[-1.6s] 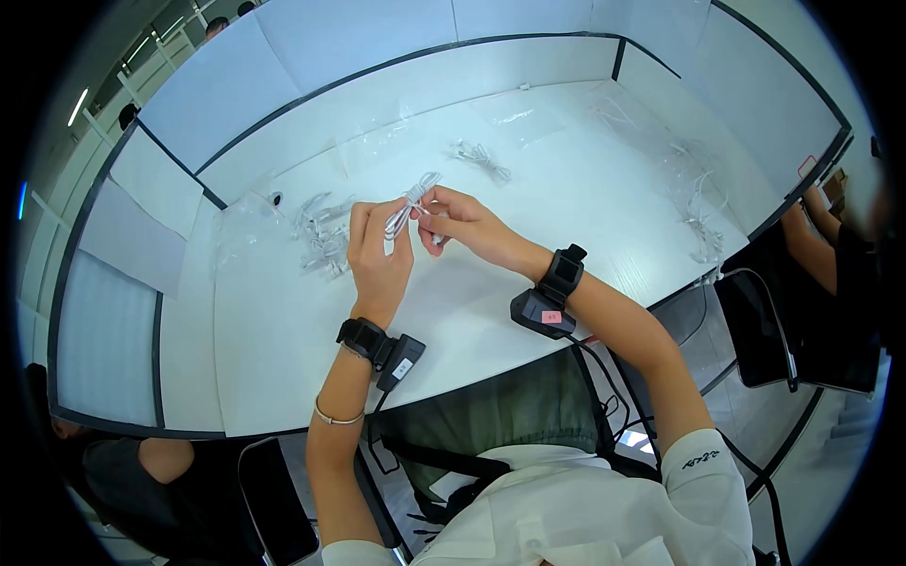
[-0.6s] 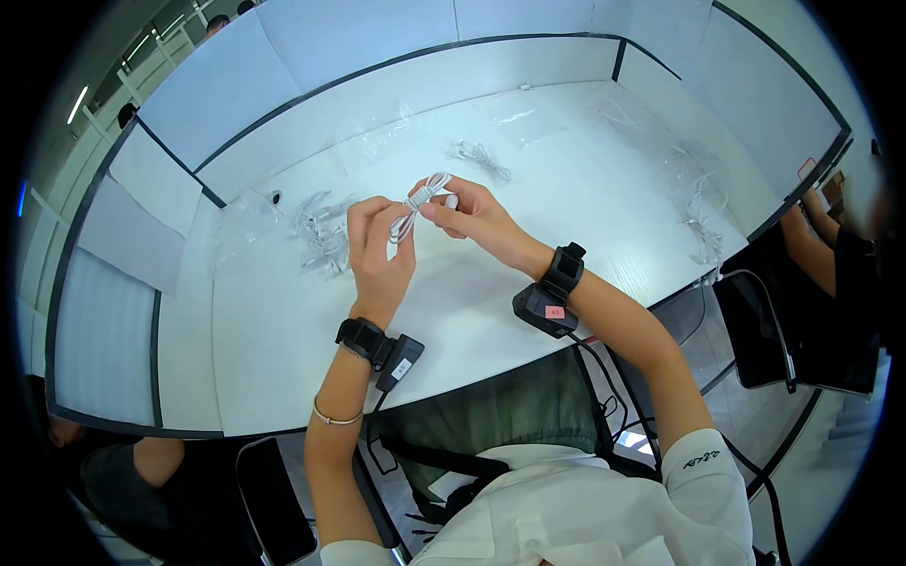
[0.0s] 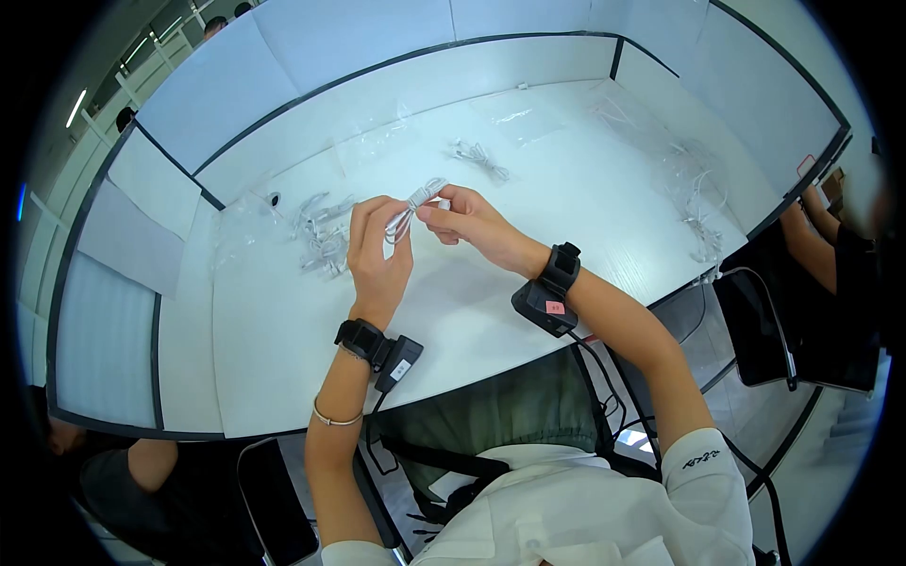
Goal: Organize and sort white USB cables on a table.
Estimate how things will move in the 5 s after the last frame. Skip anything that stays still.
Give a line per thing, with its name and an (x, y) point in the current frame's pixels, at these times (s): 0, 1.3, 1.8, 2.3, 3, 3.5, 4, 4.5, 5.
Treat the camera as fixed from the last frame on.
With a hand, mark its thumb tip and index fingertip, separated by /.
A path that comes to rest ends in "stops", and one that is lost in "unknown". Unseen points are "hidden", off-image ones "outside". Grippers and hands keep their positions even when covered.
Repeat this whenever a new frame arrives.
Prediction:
left hand: (400, 217)/(402, 204) (414, 208)/(424, 199) (413, 209)/(425, 228) (396, 203)/(412, 226) (412, 210)/(422, 216) (417, 211)/(417, 212) (415, 209)/(420, 216) (404, 204)/(416, 210) (403, 206)/(417, 210)
right hand: (422, 211)/(415, 212) (426, 219)/(422, 215) (427, 216)/(423, 206) (428, 208)/(419, 203) (427, 210)/(428, 201) (429, 204)/(429, 209) (429, 206)/(426, 202) stops

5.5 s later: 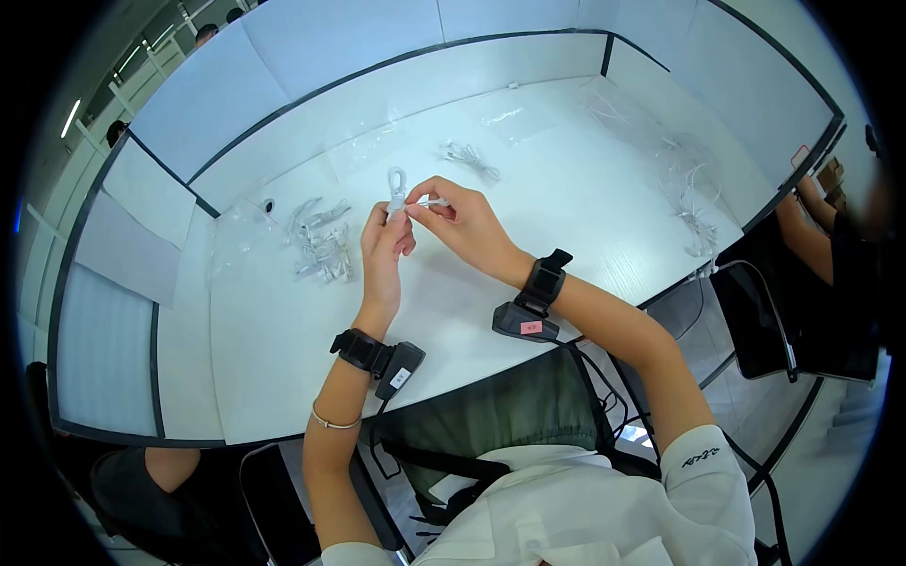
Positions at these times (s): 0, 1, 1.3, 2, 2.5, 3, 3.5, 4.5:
right hand: (414, 211)/(415, 206) (419, 208)/(416, 208) (422, 207)/(420, 208) (423, 209)/(423, 206) (427, 204)/(430, 203) (429, 202)/(432, 202) (423, 216)/(425, 217) (429, 232)/(438, 225)

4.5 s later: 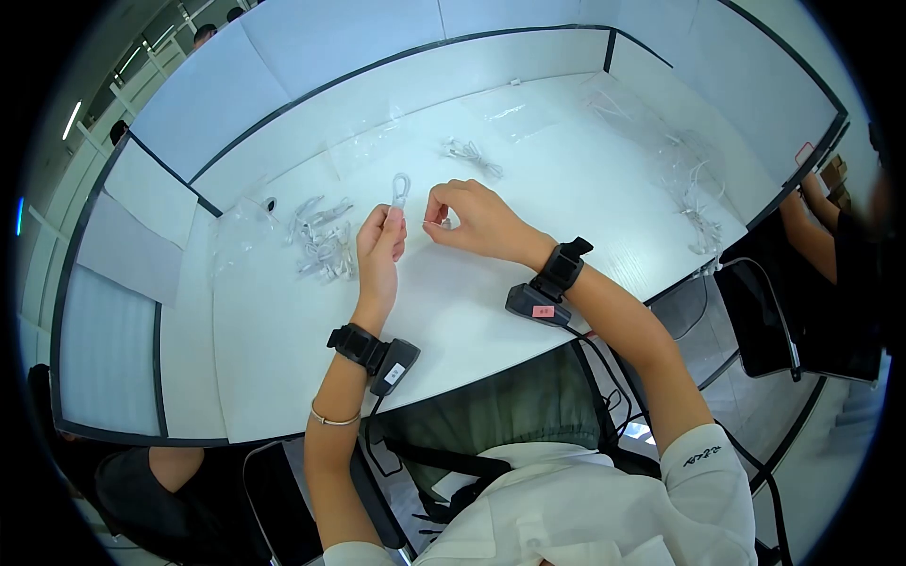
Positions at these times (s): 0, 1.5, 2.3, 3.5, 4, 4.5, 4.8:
bundled white USB cable: (399, 201) (416, 210) (420, 212) (422, 214) (423, 214) (415, 210) (410, 211)
left hand: (394, 205)/(401, 227) (420, 219)/(410, 205) (420, 223)/(411, 210) (422, 223)/(417, 209) (420, 225)/(414, 208) (414, 218)/(405, 205) (417, 218)/(402, 205)
right hand: (430, 229)/(439, 222) (427, 207)/(420, 203) (427, 214)/(423, 206) (431, 220)/(423, 210) (430, 223)/(425, 207) (428, 222)/(415, 204) (423, 224)/(415, 204)

